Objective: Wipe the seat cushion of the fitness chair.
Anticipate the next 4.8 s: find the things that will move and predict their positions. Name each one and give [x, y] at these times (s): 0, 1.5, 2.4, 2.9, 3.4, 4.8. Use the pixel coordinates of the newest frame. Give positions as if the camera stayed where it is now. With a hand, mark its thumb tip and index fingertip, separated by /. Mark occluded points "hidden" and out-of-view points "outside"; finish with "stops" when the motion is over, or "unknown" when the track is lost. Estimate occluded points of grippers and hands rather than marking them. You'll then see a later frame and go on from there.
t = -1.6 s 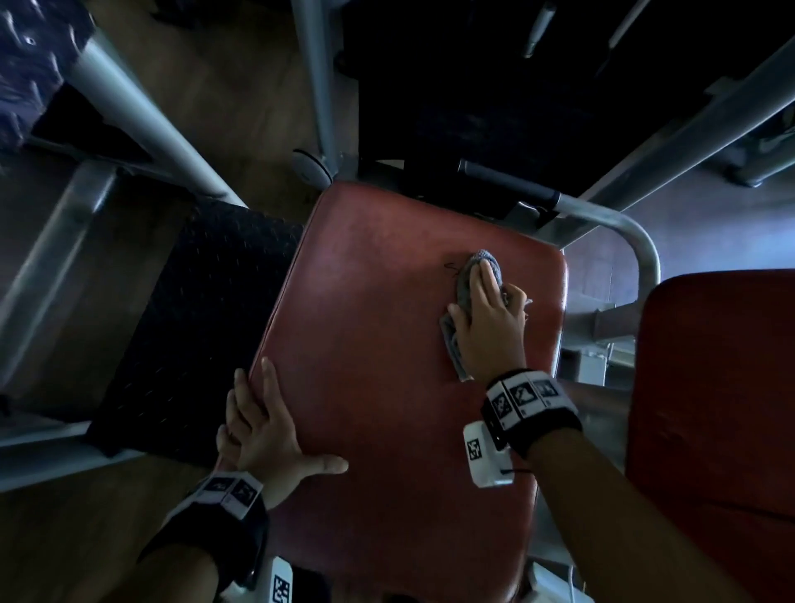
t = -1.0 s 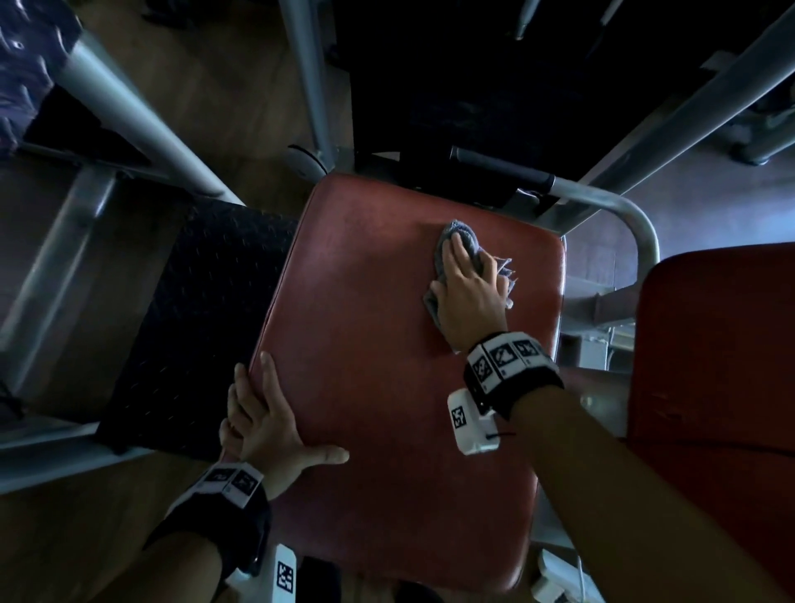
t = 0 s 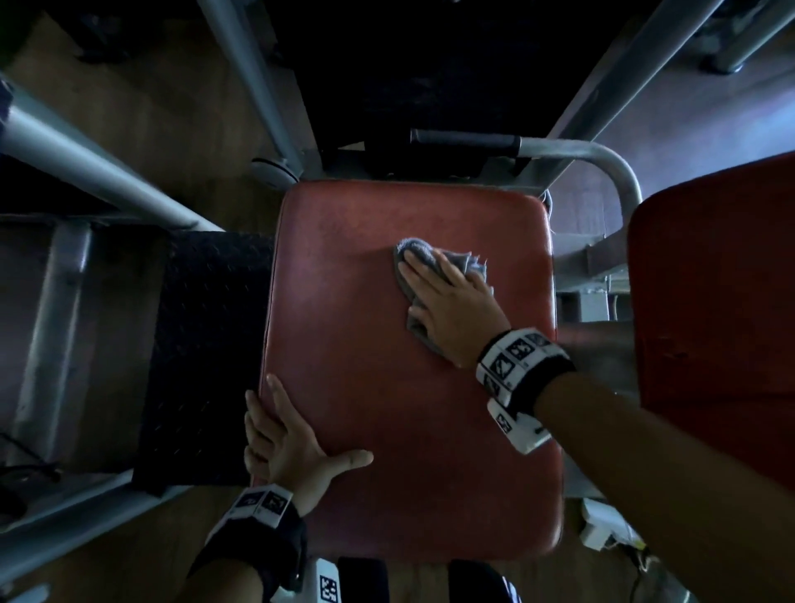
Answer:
grey cleaning cloth: [439, 286] [440, 279] [446, 278] [421, 248] [313, 225] [314, 225]
left hand: [381, 454]/[266, 373] [359, 429]/[263, 374] [462, 308]/[461, 244] [431, 271]/[428, 215] [326, 228]/[282, 198] [310, 217]/[292, 179]
right hand: [414, 310]/[408, 269] [496, 330]/[548, 307] [495, 329]/[545, 309] [496, 333]/[548, 311] [494, 325]/[548, 308] [495, 327]/[547, 309]

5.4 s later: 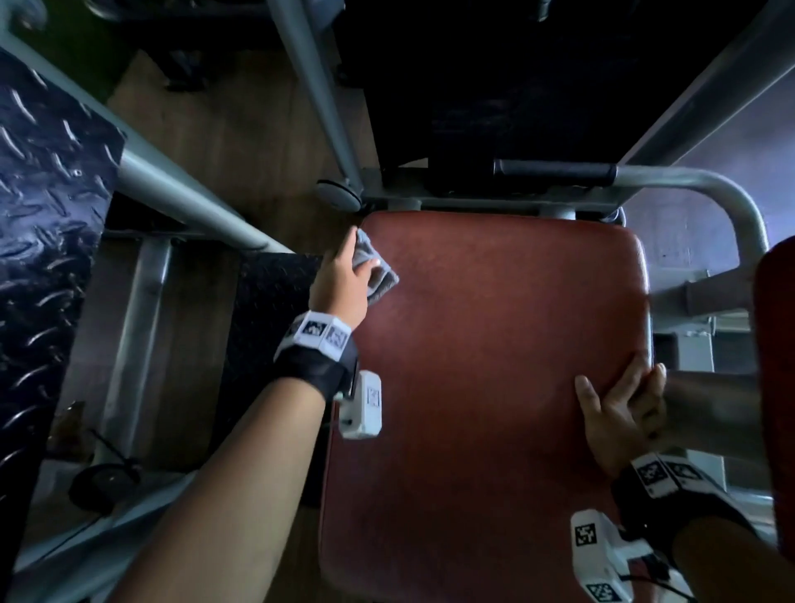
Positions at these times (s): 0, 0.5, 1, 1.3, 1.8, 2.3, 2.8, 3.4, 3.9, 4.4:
grey cleaning cloth: [371, 266] [370, 327] [372, 329] [374, 289] [372, 306] [351, 373] [350, 381] [351, 403] [356, 394] [354, 452]
left hand: [370, 260]/[353, 226] [367, 324]/[345, 286] [363, 327]/[344, 290] [364, 289]/[345, 254] [361, 306]/[342, 273] [351, 372]/[329, 340] [352, 383]/[329, 350] [350, 408]/[325, 373] [350, 404]/[327, 368] [340, 464]/[316, 427]

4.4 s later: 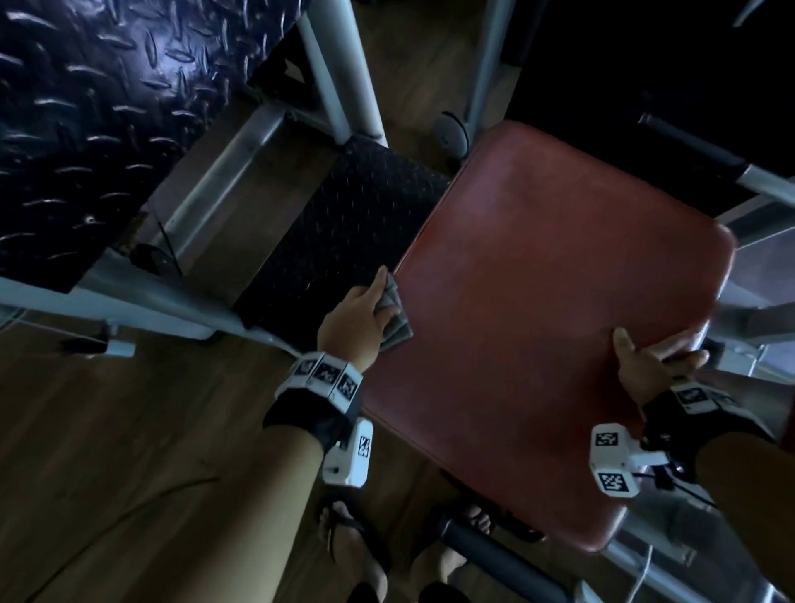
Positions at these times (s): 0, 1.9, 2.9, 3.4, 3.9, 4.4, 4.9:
grey cleaning cloth: [391, 315] [406, 408] [415, 417] [406, 411] [380, 388] [399, 417] [435, 343]
left hand: [391, 298]/[383, 263] [414, 407]/[377, 403] [414, 419]/[364, 419] [400, 414]/[368, 417] [377, 383]/[345, 390] [408, 414]/[412, 432] [473, 385]/[469, 338]
right hand: [621, 326]/[698, 332] [603, 326]/[606, 350] [612, 328]/[623, 360] unknown

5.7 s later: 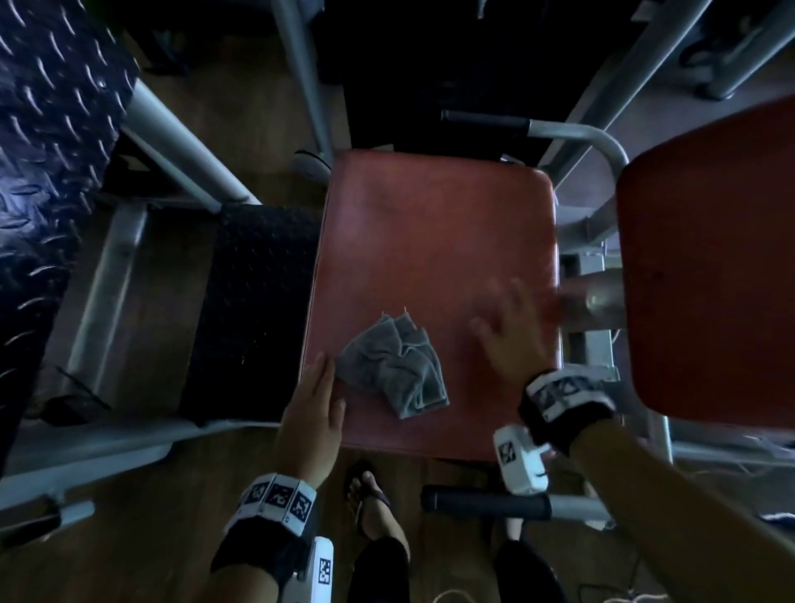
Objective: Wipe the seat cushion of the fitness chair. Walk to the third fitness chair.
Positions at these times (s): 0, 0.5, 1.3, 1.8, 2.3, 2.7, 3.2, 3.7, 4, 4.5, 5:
grey cleaning cloth: [395, 364] [404, 343] [536, 400] [585, 432] hidden hidden hidden hidden hidden hidden hidden
left hand: [340, 399]/[328, 357] [347, 417]/[326, 362] [344, 412]/[328, 362] [345, 415]/[333, 383] unknown
right hand: [474, 317]/[491, 280] [395, 385]/[390, 343] [507, 423]/[543, 368] [565, 452]/[573, 441] unknown

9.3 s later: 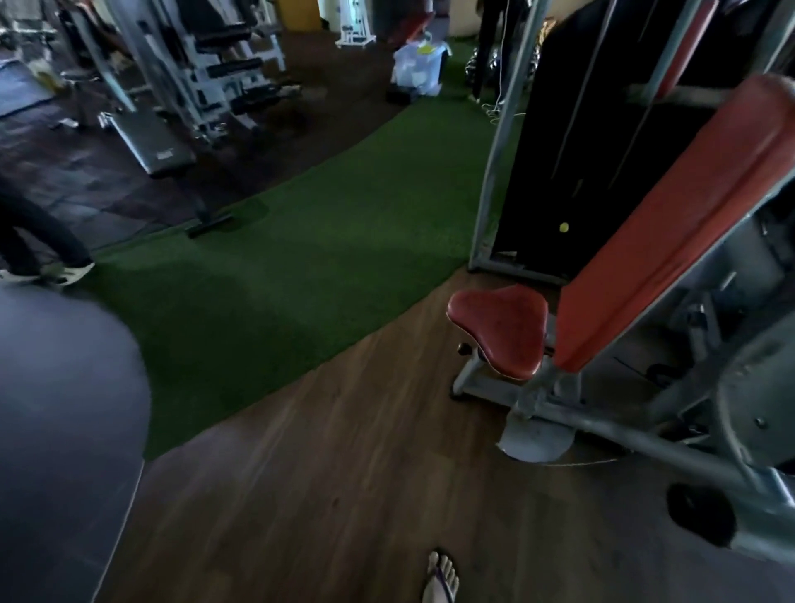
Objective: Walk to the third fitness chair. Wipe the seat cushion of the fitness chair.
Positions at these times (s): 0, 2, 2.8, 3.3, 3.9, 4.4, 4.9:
grey cleaning cloth: hidden [539, 357] [530, 360] [524, 366] [520, 360] [521, 352] [520, 346]

